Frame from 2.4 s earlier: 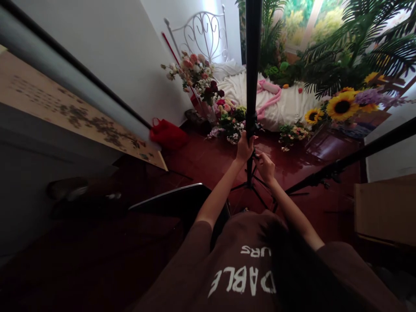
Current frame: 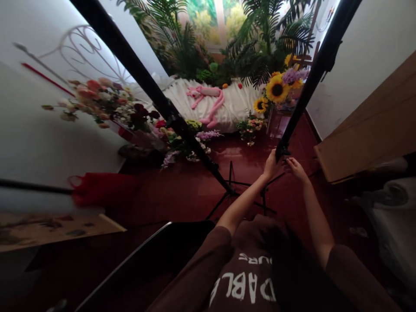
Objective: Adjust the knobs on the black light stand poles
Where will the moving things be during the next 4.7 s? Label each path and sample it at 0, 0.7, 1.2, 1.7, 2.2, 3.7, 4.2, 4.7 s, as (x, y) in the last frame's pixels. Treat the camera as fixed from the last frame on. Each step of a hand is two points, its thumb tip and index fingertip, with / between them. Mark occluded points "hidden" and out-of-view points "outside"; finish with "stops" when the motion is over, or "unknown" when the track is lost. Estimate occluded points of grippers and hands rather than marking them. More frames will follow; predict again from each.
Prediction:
black light stand pole: (300, 108) (300, 108) (304, 103) (302, 109) (299, 115) (296, 124) stops
left hand: (284, 155)/(281, 152) (282, 156)/(280, 153) (281, 157)/(279, 152) (281, 157)/(279, 153) (281, 157)/(279, 153) (233, 171)/(234, 175) (205, 155)/(208, 155) (206, 155)/(207, 155)
right hand: (285, 160)/(286, 161) (283, 156)/(284, 152) (280, 141)/(283, 143) (284, 134)/(287, 136) (292, 164)/(287, 156) (281, 175)/(279, 178) (253, 176)/(253, 178) (217, 162)/(212, 168)

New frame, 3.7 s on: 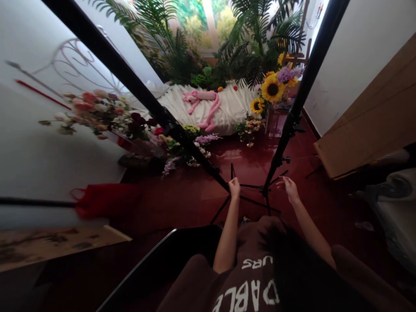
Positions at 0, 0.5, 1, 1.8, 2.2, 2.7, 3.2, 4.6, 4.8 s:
black light stand pole: (174, 129) (174, 128) (175, 129) (166, 130) (166, 125) (172, 132) (170, 134) (176, 135) (174, 130)
left hand: (234, 173)/(236, 177) (205, 160)/(208, 160) (206, 160)/(207, 160) (208, 160)/(207, 159) (207, 161)/(207, 161) (207, 160)/(204, 155) (208, 160)/(207, 159) (212, 177)/(211, 174) (228, 182)/(226, 181)
right hand: (282, 175)/(281, 178) (254, 177)/(254, 180) (217, 167)/(212, 172) (176, 151)/(170, 125) (160, 136)/(160, 120) (181, 158)/(187, 146) (210, 170)/(211, 162) (253, 178)/(249, 176) (272, 178)/(271, 176)

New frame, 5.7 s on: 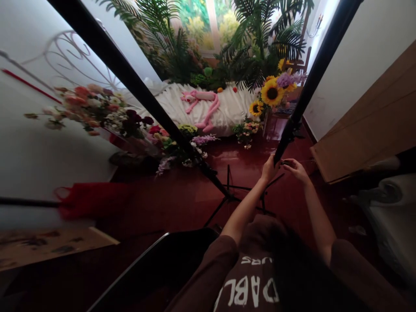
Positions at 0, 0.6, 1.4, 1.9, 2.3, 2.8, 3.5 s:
black light stand pole: (297, 115) (295, 120) (295, 121) (294, 122) (292, 125) (291, 124) (284, 145)
left hand: (280, 161)/(279, 158) (281, 160)/(279, 157) (279, 161)/(277, 156) (279, 161)/(278, 158) (282, 161)/(279, 158) (281, 161)/(278, 158) (237, 185)/(239, 189)
right hand: (284, 166)/(285, 161) (291, 156)/(291, 150) (275, 151)/(268, 150) (280, 166)/(274, 165) (286, 171)/(286, 164) (285, 158)/(288, 158) (272, 179)/(272, 179)

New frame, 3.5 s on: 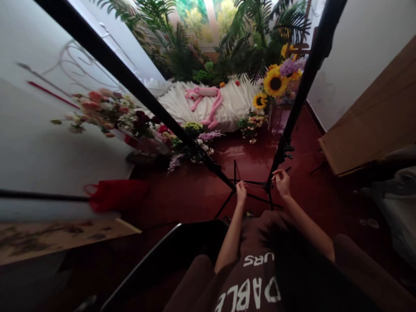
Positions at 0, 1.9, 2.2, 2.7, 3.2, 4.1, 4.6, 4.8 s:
black light stand pole: (176, 128) (172, 127) (175, 127) (169, 125) (171, 121) (169, 124) (173, 124) (172, 124)
right hand: (275, 171)/(275, 172) (211, 162)/(216, 165) (212, 169)/(215, 158) (197, 168)/(187, 166) (180, 159)/(175, 155) (207, 163)/(207, 165) (218, 174)/(215, 164) (214, 170)/(216, 165)

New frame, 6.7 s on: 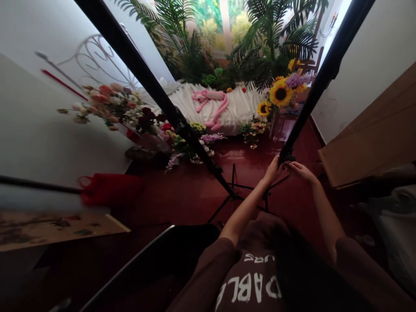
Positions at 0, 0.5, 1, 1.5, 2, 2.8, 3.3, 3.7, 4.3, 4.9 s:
black light stand pole: (306, 112) (305, 115) (305, 114) (303, 118) (302, 121) (300, 120) (299, 122) (298, 128) stops
left hand: (285, 162)/(284, 158) (285, 162)/(284, 158) (284, 162)/(283, 156) (285, 162)/(283, 158) (284, 162)/(283, 158) (285, 162)/(284, 159) (286, 162)/(284, 158) (250, 171)/(246, 169) (207, 159)/(213, 160) (206, 160)/(211, 159)
right hand: (289, 164)/(287, 166) (292, 169)/(289, 164) (284, 150)/(285, 151) (293, 133)/(294, 130) (293, 170)/(291, 162) (292, 161)/(292, 156) (290, 165)/(289, 161) (286, 177)/(283, 175) (260, 178)/(257, 177) (220, 165)/(226, 173)

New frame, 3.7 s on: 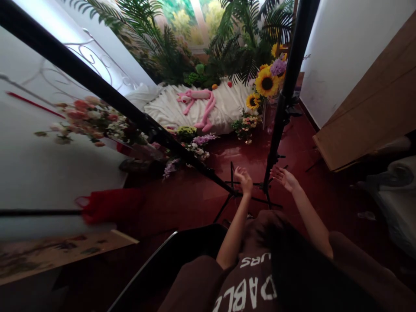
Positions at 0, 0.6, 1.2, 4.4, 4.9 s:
black light stand pole: (159, 133) (164, 137) (158, 133) (166, 140) hidden
left hand: (243, 168)/(239, 167) (195, 163)/(202, 163) (194, 164)/(201, 162) (189, 168)/(203, 165) unknown
right hand: (280, 169)/(277, 167) (254, 174)/(250, 173) (211, 167)/(218, 174) (210, 174)/(212, 169) (237, 170)/(232, 165)

